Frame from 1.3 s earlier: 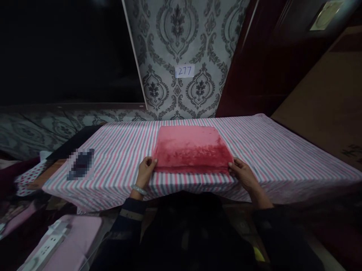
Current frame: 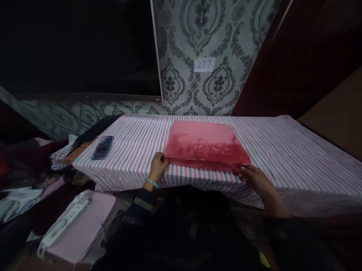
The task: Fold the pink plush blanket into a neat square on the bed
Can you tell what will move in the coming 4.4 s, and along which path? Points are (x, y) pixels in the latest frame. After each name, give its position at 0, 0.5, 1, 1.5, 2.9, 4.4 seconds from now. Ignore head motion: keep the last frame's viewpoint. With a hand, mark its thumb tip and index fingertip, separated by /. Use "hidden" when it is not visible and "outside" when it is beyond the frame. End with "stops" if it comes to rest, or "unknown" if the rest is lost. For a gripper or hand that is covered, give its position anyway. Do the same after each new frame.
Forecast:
left hand: (167, 159)/(165, 160) (166, 160)/(165, 160) (168, 152)/(167, 150) (169, 147)/(167, 150) (184, 147)/(177, 137) (181, 128)/(179, 124)
right hand: (237, 168)/(241, 170) (242, 165)/(246, 168) (250, 161)/(245, 156) (246, 158)/(248, 165) (222, 153)/(223, 144) (168, 160)/(164, 150)

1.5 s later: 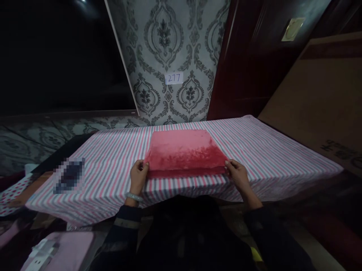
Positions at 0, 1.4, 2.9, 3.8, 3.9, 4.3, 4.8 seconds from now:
left hand: (149, 163)/(147, 166) (165, 159)/(158, 150) (161, 140)/(160, 136) (176, 152)/(174, 142) (178, 155)/(176, 144) (206, 176)/(209, 163) (214, 179)/(215, 166)
right hand: (221, 161)/(225, 167) (202, 159)/(203, 150) (150, 176)/(145, 166) (194, 159)/(194, 149) (195, 162)/(195, 151) (214, 147)/(210, 142) (200, 133)/(198, 131)

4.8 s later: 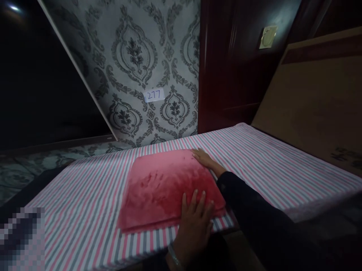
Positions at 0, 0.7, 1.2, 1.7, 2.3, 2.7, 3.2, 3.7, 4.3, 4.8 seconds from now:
pink plush blanket: (169, 186) (170, 185) (176, 186) (177, 184) (174, 182) (173, 185) stops
left hand: (214, 224)/(214, 203) (213, 226)/(214, 204) (154, 170)/(151, 159) (157, 176)/(155, 165) (150, 183)/(150, 172) (161, 208)/(161, 189) (147, 226)/(147, 203) (133, 227)/(138, 205) (130, 228)/(132, 204) (130, 229)/(131, 205)
right hand: (192, 153)/(190, 150) (195, 150)/(199, 153) unknown

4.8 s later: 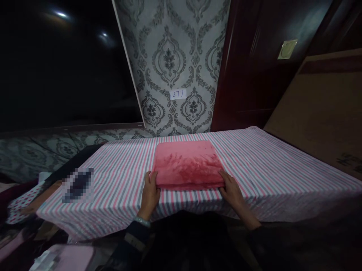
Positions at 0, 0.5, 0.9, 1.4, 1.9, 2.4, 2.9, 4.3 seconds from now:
pink plush blanket: (187, 163) (189, 162) (192, 148) (190, 158) (188, 169) stops
left hand: (154, 189)/(156, 172) (154, 180)/(159, 168) (145, 148)/(146, 139) (153, 128)/(153, 131) (172, 160)/(168, 153) (169, 167)/(167, 160) (170, 194)/(168, 173) (156, 168)/(148, 166)
right hand: (222, 186)/(218, 170) (223, 177)/(218, 167) (234, 142)/(232, 135) unknown

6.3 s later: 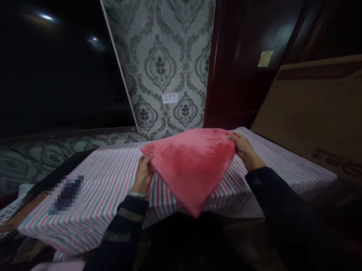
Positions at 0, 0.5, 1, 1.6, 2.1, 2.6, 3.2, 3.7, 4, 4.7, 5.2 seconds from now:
pink plush blanket: (191, 163) (190, 172) (190, 172) (189, 171) (188, 171) (188, 173) (189, 162) stops
left hand: (155, 154)/(152, 152) (150, 172)/(154, 172) (169, 155)/(171, 157) (171, 153)/(174, 149) (170, 151)/(170, 144) (169, 161)/(168, 154) (165, 160)/(164, 158) (160, 177)/(158, 172) (164, 183)/(162, 170) stops
right hand: (226, 136)/(227, 133) (223, 168)/(223, 170) (221, 172)/(218, 171) (211, 168)/(208, 168) (211, 166)/(211, 164) (211, 172)/(208, 170) (216, 167)/(216, 164) (213, 190)/(217, 174) (217, 188)/(215, 175) (213, 191)/(216, 176) (190, 183)/(186, 173)

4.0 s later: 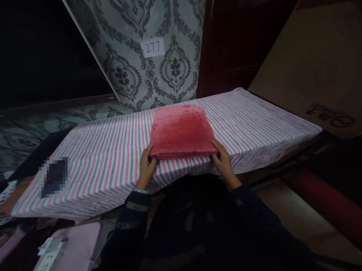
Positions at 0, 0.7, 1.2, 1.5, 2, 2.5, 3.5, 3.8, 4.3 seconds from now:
left hand: (158, 156)/(153, 143) (159, 158)/(152, 145) (159, 156)/(153, 145) (154, 158)/(156, 146) (156, 154)/(156, 140) (168, 152)/(166, 142) (185, 140)/(184, 130) (183, 141)/(180, 132) (163, 138)/(164, 130)
right hand: (212, 153)/(210, 141) (208, 156)/(211, 143) (185, 152)/(180, 143) (185, 153)/(180, 144) (186, 145)/(182, 136) (182, 149)/(181, 139) (188, 138)/(184, 130) (188, 138)/(185, 130) (189, 133)/(186, 124)

